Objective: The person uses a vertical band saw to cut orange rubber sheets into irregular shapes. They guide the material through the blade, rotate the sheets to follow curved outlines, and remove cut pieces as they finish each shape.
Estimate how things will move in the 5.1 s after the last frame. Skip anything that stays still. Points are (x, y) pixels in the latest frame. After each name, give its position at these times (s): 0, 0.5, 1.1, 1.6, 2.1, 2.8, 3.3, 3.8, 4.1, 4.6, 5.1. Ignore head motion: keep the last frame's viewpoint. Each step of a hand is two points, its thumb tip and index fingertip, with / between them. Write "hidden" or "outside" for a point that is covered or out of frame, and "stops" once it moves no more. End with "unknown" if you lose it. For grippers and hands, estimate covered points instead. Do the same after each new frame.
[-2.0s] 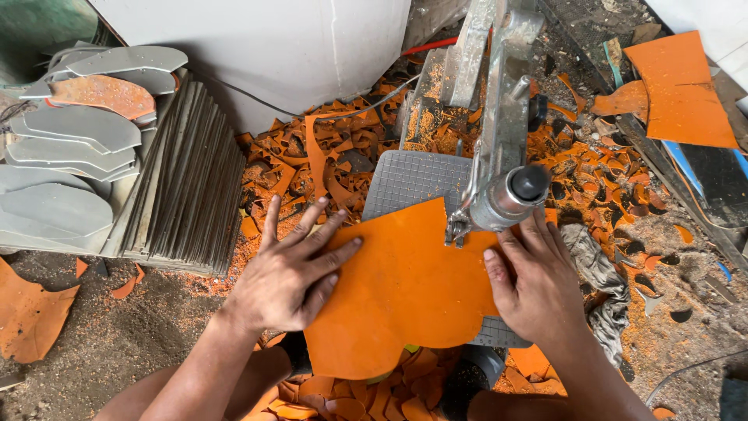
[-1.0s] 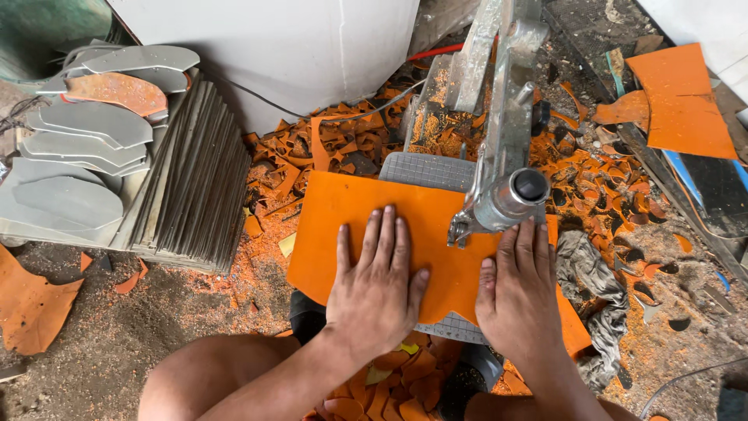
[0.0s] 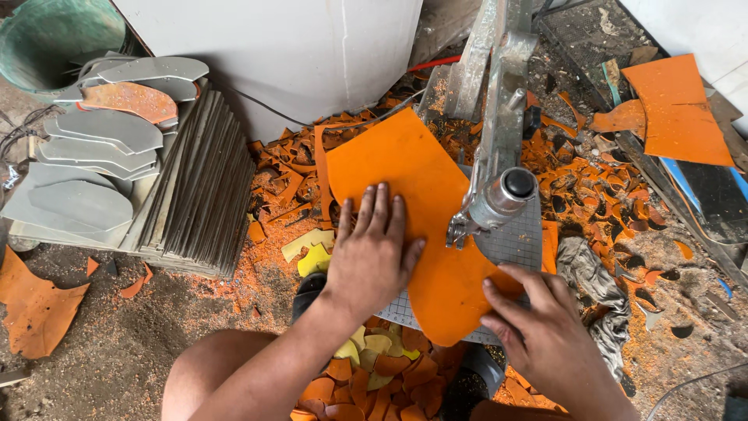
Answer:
orange rubber sheet: (418, 222) (426, 211) (429, 203) (435, 194) (438, 186) (455, 171) (467, 161) (483, 164) (496, 166) (533, 172) (549, 179)
left hand: (416, 238)/(394, 196) (440, 284)/(411, 231) (434, 266)/(412, 217) (430, 251)/(415, 207) (429, 240)/(418, 198) (432, 217)/(431, 177) (433, 201)/(438, 167) (431, 195)/(441, 150) (431, 184)/(444, 140) (442, 174)/(454, 131) (445, 162)/(465, 122)
right hand: (491, 322)/(489, 288) (493, 318)/(475, 297) (484, 313)/(473, 296) (477, 305)/(470, 289) (476, 295)/(470, 283) (466, 283)/(467, 266) (457, 274)/(470, 261) (454, 264)/(469, 259) (453, 261)/(469, 256) (468, 274)/(476, 253) (460, 273)/(472, 252)

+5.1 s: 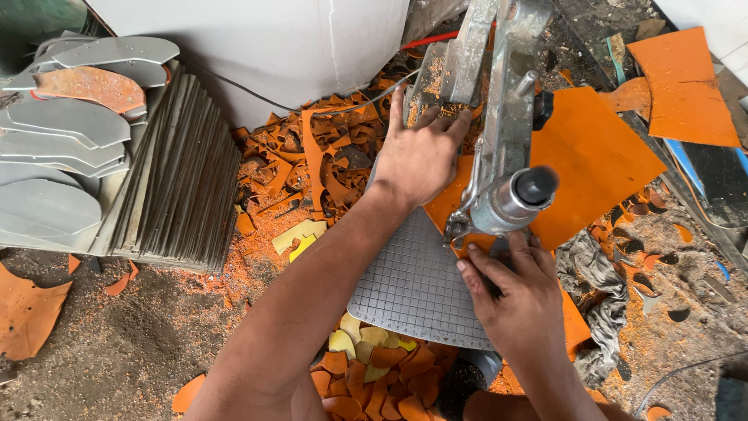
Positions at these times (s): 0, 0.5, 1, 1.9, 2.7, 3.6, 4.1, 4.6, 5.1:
orange rubber sheet: (555, 170) (575, 187) (590, 202) (603, 301) (605, 299) (607, 295) (597, 316) (594, 322) (587, 320)
left hand: (442, 150)/(463, 106) (460, 138)/(477, 101) (452, 123)/(468, 86) (440, 289)/(443, 277) (442, 283)/(442, 276) (438, 281)/(439, 276) (430, 268)/(433, 258) (432, 256)/(432, 251) (428, 249)/(433, 242)
right hand: (459, 272)/(471, 249) (491, 283)/(500, 256) (492, 269)/(477, 176) (483, 292)/(501, 252) (481, 285)/(487, 250) (479, 283)/(488, 248) (473, 284)/(486, 253) (473, 271)/(489, 243) (475, 263)/(494, 240)

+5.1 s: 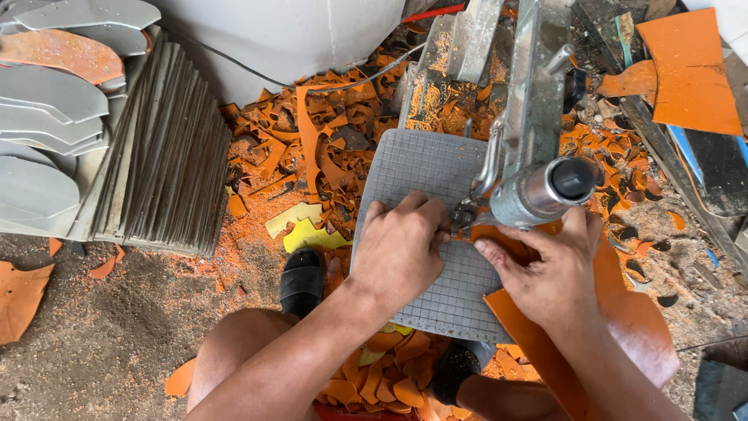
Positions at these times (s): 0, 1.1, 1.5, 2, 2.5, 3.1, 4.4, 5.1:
orange rubber sheet: (596, 313) (606, 309) (620, 303) (574, 161) (411, 154) (425, 132) (404, 123) (361, 133)
left hand: (433, 238)/(438, 230) (453, 300)/(478, 244) (440, 335)/(407, 329) (390, 203)/(422, 166) (389, 284)/(403, 252) (437, 208)/(460, 178) (434, 193)/(454, 157) (422, 201)/(414, 151)
right hand: (480, 252)/(500, 229) (512, 246)/(524, 227) (527, 278)/(513, 244) (504, 202)/(488, 188) (477, 280)/(481, 262) (472, 263)/(475, 248) (477, 240)/(486, 229) (476, 228)/(494, 204)

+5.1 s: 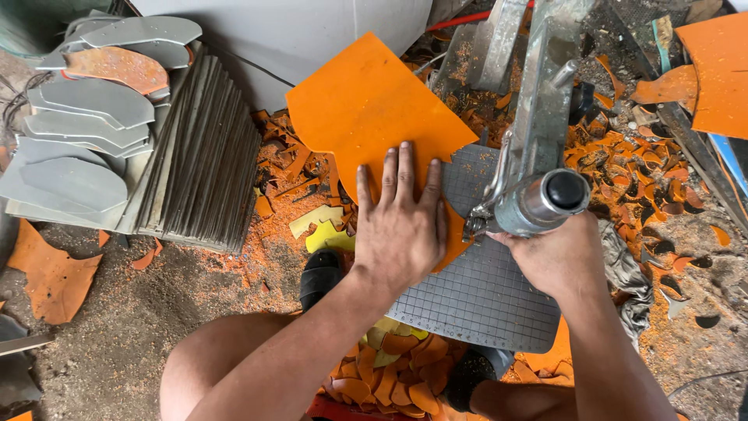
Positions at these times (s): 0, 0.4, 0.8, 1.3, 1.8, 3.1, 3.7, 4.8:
orange rubber sheet: (380, 140) (354, 150) (340, 175) (334, 188) (337, 208) (365, 307) (371, 308) (392, 305)
left hand: (437, 207)/(430, 158) (430, 221)/(406, 168) (439, 229)/(406, 172) (428, 223)/(403, 177) (408, 255)/(400, 185) (377, 415)/(393, 375) (403, 419)/(422, 383) outside/(450, 379)
right hand: (491, 236)/(510, 212) (495, 219)/(508, 202) (494, 213)/(500, 202) (470, 286)/(470, 268) (451, 291)/(468, 270) (462, 316)/(483, 277) (469, 304)/(488, 264) (484, 273)/(487, 234)

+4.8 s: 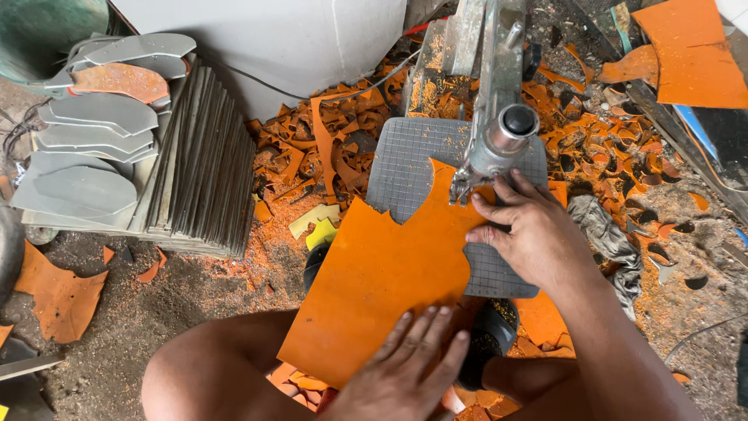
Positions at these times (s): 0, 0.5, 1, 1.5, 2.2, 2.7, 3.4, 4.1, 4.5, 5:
orange rubber sheet: (392, 275) (393, 273) (398, 264) (427, 273) (457, 259) (474, 250) (505, 248) (528, 206) (527, 204) (525, 192)
left hand: (440, 384)/(451, 334) (376, 357)/(414, 325) (390, 351)/(423, 316) (464, 359)/(474, 312) (543, 329)/(537, 279) (566, 309)/(559, 257) (439, 296)/(438, 284) (428, 178)/(420, 139) (424, 175)/(421, 133) (413, 167)/(421, 113)
right hand: (474, 239)/(474, 204) (473, 230)/(474, 195) (475, 220)/(477, 189) (480, 213)/(490, 180) (539, 223)/(548, 192) (575, 227)/(583, 200) (481, 318)/(499, 263) (521, 281)/(510, 231) (495, 231)/(508, 205) (500, 207)/(510, 193)

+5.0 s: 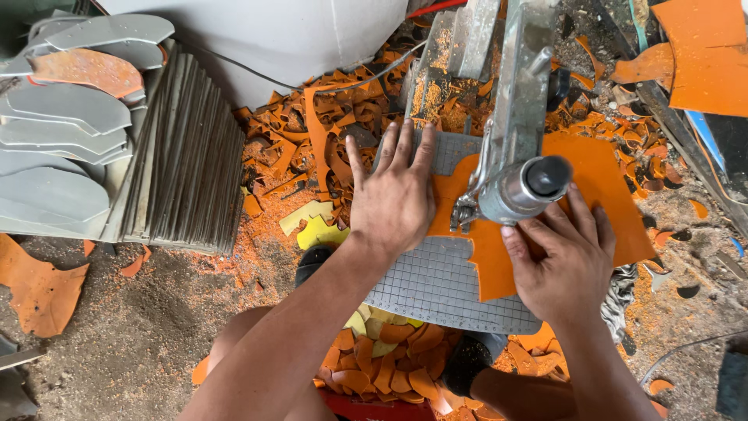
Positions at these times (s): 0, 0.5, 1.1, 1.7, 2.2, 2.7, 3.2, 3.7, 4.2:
orange rubber sheet: (532, 216) (535, 200) (535, 210) (552, 192) (558, 196) (548, 249) (429, 288) (386, 289) (375, 270)
small curved orange rubber piece: hidden hidden hidden (444, 135) (446, 118) hidden hidden hidden hidden
left hand: (413, 182)/(423, 123) (415, 175)/(422, 118) (433, 192)/(411, 144) (434, 173)/(438, 136) (430, 139)/(428, 126) (424, 374)/(404, 360) outside/(512, 305) (466, 376)/(433, 285) (442, 370)/(413, 290)
right hand: (503, 230)/(514, 213) (510, 220)/(512, 207) (510, 225)/(568, 155) (606, 150)/(619, 173) (609, 157)/(633, 179) (611, 263)/(637, 225) (498, 416)/(480, 386) (511, 290)/(499, 263) (495, 251)/(493, 240)

